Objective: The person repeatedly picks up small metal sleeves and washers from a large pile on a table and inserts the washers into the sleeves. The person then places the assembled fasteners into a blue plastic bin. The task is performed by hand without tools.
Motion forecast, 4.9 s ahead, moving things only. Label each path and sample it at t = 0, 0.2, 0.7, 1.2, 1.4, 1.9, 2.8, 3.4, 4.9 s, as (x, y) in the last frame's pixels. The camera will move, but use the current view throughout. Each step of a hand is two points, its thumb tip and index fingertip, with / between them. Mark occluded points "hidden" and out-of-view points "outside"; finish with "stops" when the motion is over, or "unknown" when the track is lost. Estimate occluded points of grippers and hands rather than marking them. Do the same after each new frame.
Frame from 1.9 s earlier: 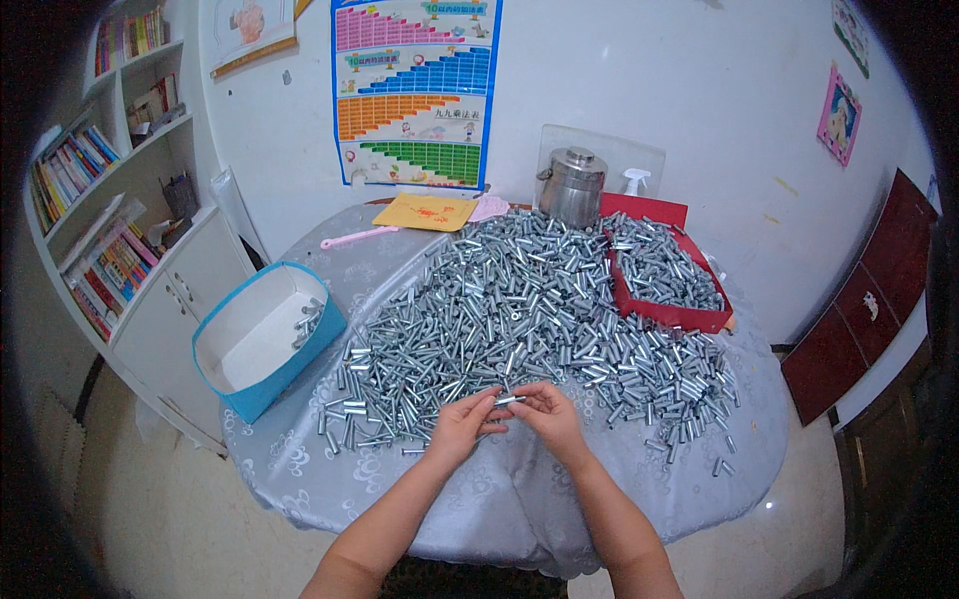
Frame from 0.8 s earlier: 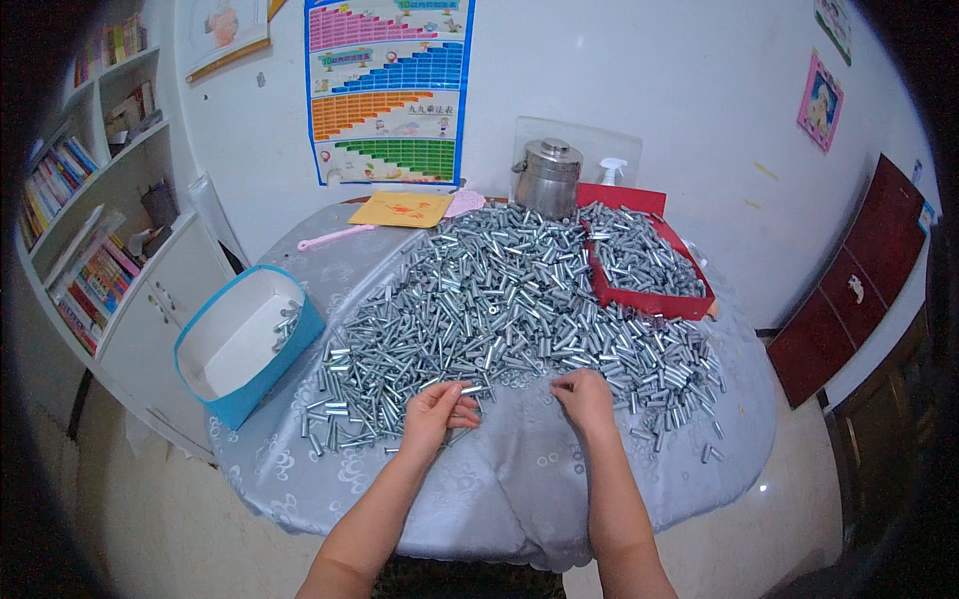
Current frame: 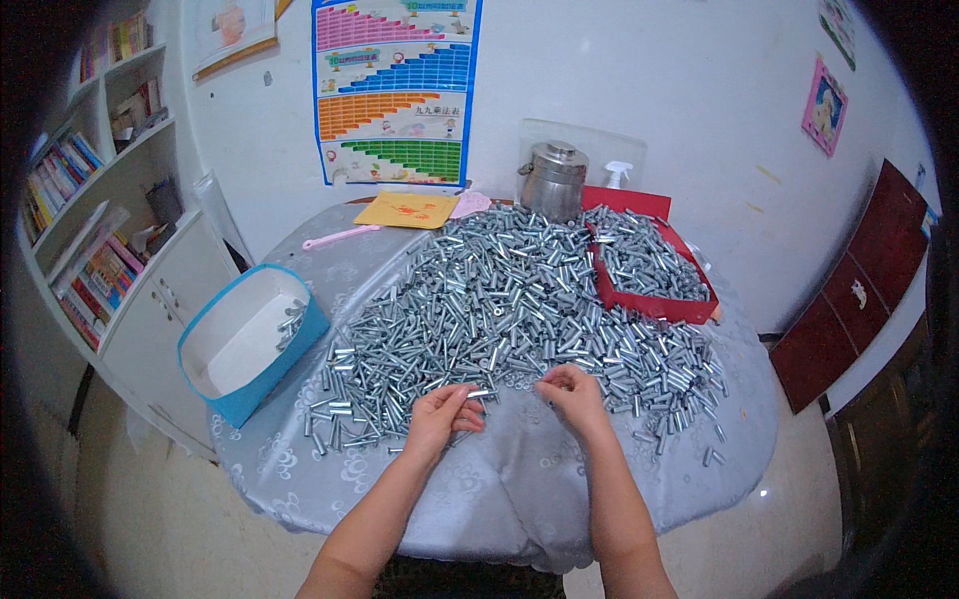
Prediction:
metal bolt with sleeve: (478, 394) (483, 400) (485, 399) (484, 391) (488, 394) (495, 403) (477, 395) (495, 400) (478, 390)
small metal washer: (538, 385) (513, 396) (499, 398) hidden hidden hidden hidden hidden hidden
small metal nut: hidden hidden hidden hidden hidden hidden (549, 398) (511, 395) (493, 388)
left hand: (462, 390)/(475, 390) (468, 394)/(482, 396) (469, 396)/(482, 396) (472, 399)/(478, 393) (474, 399)/(480, 395) (481, 405)/(487, 402) (461, 392)/(473, 393) (474, 399)/(484, 407) (460, 390)/(468, 391)
right hand: (540, 389)/(545, 385) (516, 398)/(518, 392) (506, 402)/(505, 392) (541, 398)/(541, 390) (543, 410)/(543, 401) (521, 396)/(517, 391) (553, 411)/(554, 398) (515, 404)/(513, 388) (521, 388)/(501, 402)

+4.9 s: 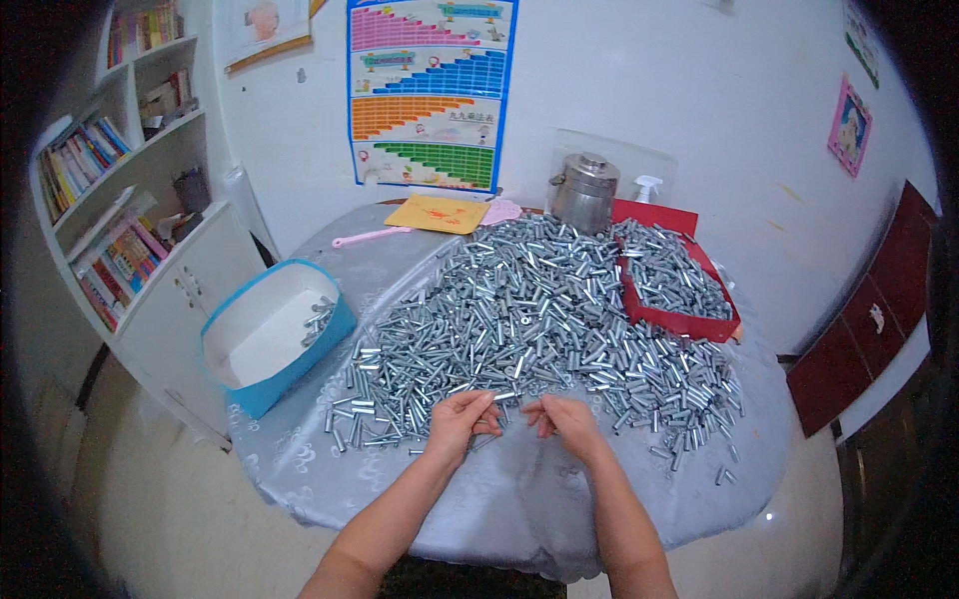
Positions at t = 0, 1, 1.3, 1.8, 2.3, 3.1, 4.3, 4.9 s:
metal bolt with sleeve: hidden hidden hidden (472, 371) (485, 384) (513, 398) (501, 396) (509, 401)
small metal washer: hidden hidden hidden hidden hidden hidden (585, 407) (553, 401)
left hand: (486, 395)/(493, 396) (418, 367)/(416, 362) (463, 396)/(453, 393) (478, 374)/(474, 378) (492, 389)/(489, 388) (500, 400)/(500, 396) (489, 390)/(505, 393) (497, 394)/(513, 398)
right hand: (546, 397)/(525, 409) (573, 380)/(559, 382) (604, 369)/(597, 363) (536, 367)/(543, 356) (524, 379)/(532, 364) (540, 406)/(540, 393) (588, 417)/(594, 408) (557, 407)/(560, 400)

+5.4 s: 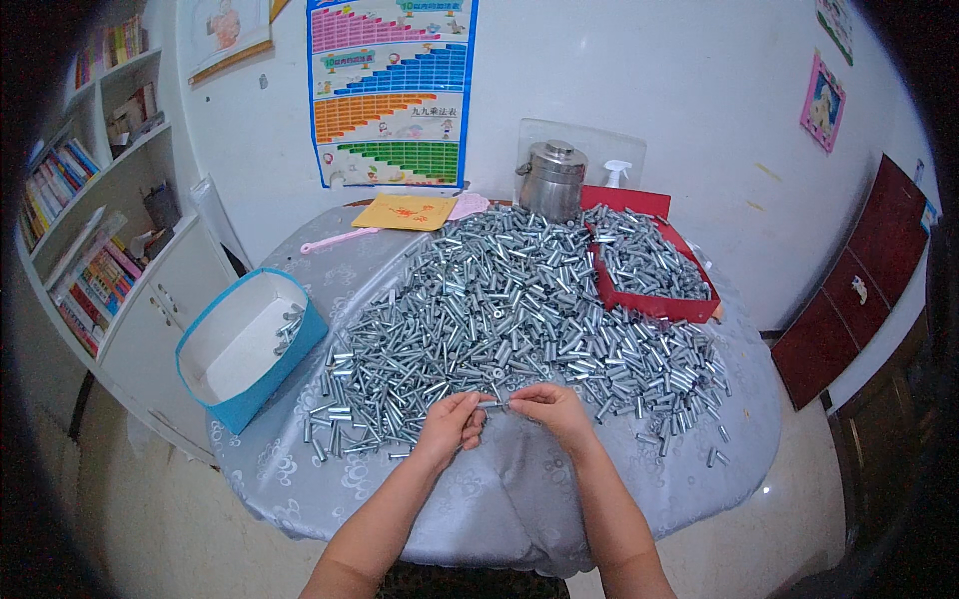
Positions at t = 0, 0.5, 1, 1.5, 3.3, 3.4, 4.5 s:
metal bolt with sleeve: (490, 404) (485, 403) (498, 391) (490, 387) (485, 392) (484, 391) (270, 331)
left hand: (475, 396)/(492, 401) (472, 395)/(488, 401) (480, 398)/(488, 394) (473, 393)/(480, 388) (466, 386)/(479, 401) (466, 386)/(479, 401) (263, 332)/(266, 327)
right hand: (515, 406)/(513, 398) (506, 409)/(501, 397) (533, 386)/(527, 376) (526, 398)/(531, 387) (522, 391)/(509, 396) (522, 391)/(508, 396) (508, 407)/(505, 401)

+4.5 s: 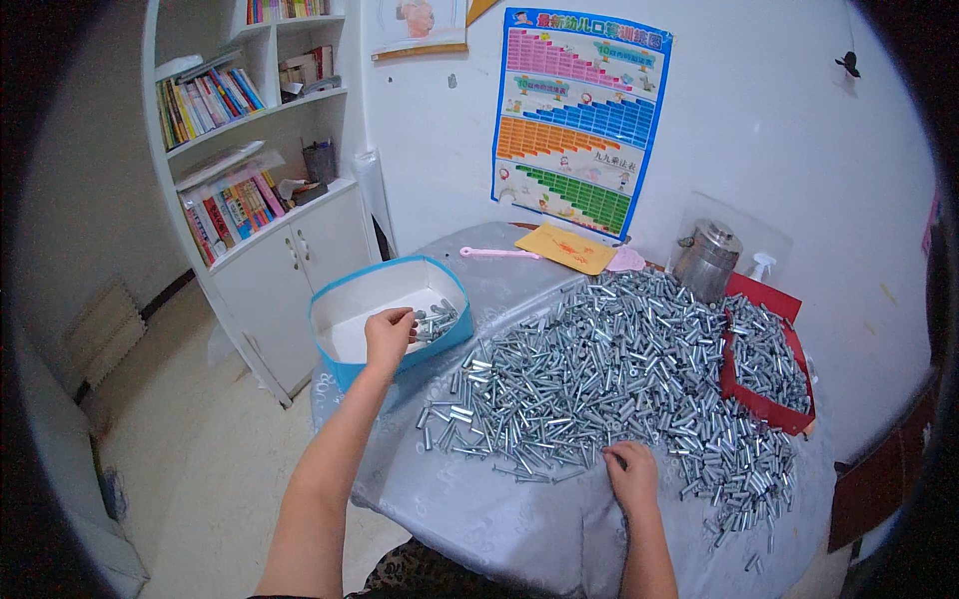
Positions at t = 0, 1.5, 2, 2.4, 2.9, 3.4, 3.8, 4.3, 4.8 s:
left hand: (411, 315)/(414, 311) (425, 327)/(434, 315) (426, 333)/(434, 322) (419, 339)/(417, 324) (417, 314)/(419, 304) (434, 328)/(445, 317) (415, 319)/(414, 307) (437, 332)/(447, 313) (494, 301)/(499, 287)
right hand: (610, 458)/(610, 452) (572, 413)/(571, 394) (455, 343)/(451, 329) (450, 325)/(456, 325) (449, 339)/(447, 332) (450, 319)/(441, 312) (457, 323)/(453, 322) (449, 326)/(448, 322) (583, 361)/(580, 350)

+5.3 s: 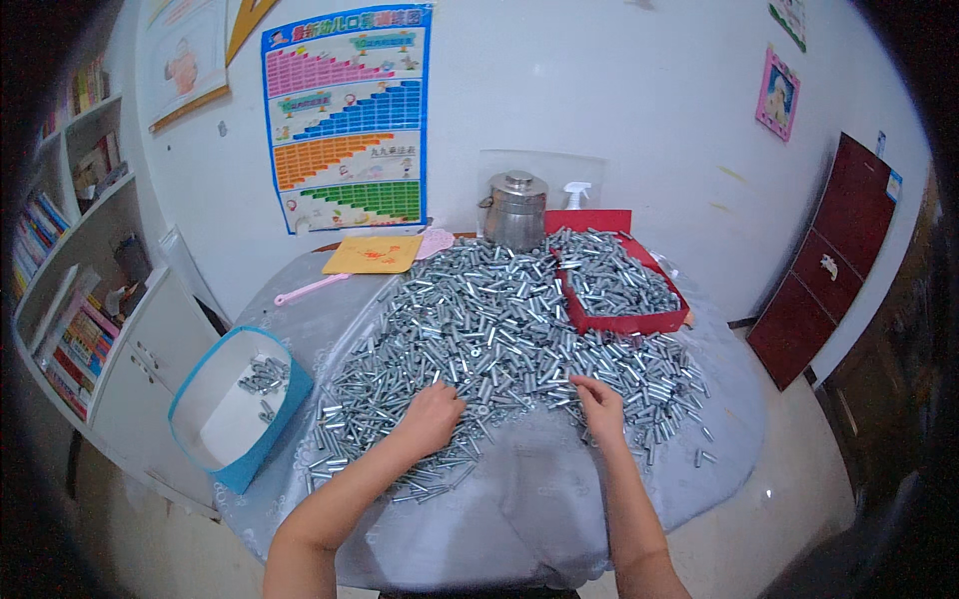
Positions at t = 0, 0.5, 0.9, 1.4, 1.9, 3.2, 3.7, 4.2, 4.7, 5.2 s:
metal sleeve: hidden (472, 395) (493, 416) (495, 424) (504, 429) (493, 431) (494, 430) (497, 428) (505, 423) (495, 422)
metal bolt: hidden hidden (575, 416) (560, 418) (530, 413) hidden hidden hidden hidden hidden
small metal washer: hidden hidden hidden hidden hidden hidden (551, 420) (515, 433) (519, 421) hidden
left hand: (459, 419)/(458, 412) (475, 404)/(469, 393) (490, 421)/(493, 410) (497, 428)/(497, 411) (502, 433)/(498, 426) (495, 429)/(491, 413) (485, 423)/(484, 412) (483, 420)/(485, 419) stops
right hand: (579, 390)/(573, 382) (593, 402)/(592, 397) (580, 422)/(585, 417) (562, 421)/(567, 415) (538, 415)/(541, 398) (572, 418)/(579, 415) (550, 431)/(558, 425) (519, 437)/(520, 431) (524, 424)/(522, 417) (535, 434)/(536, 424)

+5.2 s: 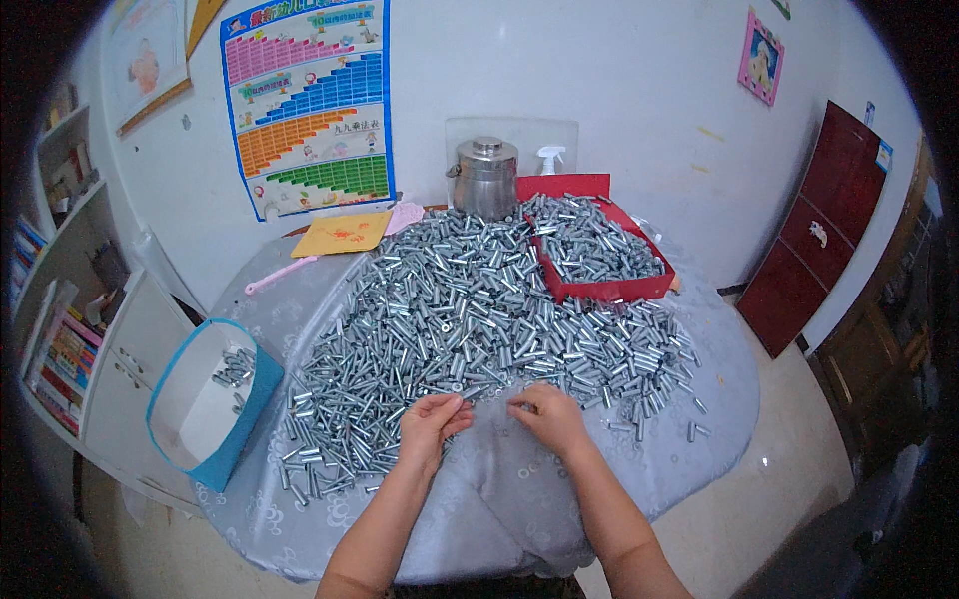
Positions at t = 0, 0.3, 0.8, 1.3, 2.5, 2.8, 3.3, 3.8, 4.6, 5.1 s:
right hand: (513, 411)/(514, 400) (508, 419)/(511, 412) (503, 397)/(503, 396) (499, 403)/(492, 396) (495, 418)/(495, 405) (497, 415)/(498, 402) (497, 410)/(495, 403) (508, 395)/(494, 406) (507, 397)/(489, 405) (495, 405)/(489, 409)

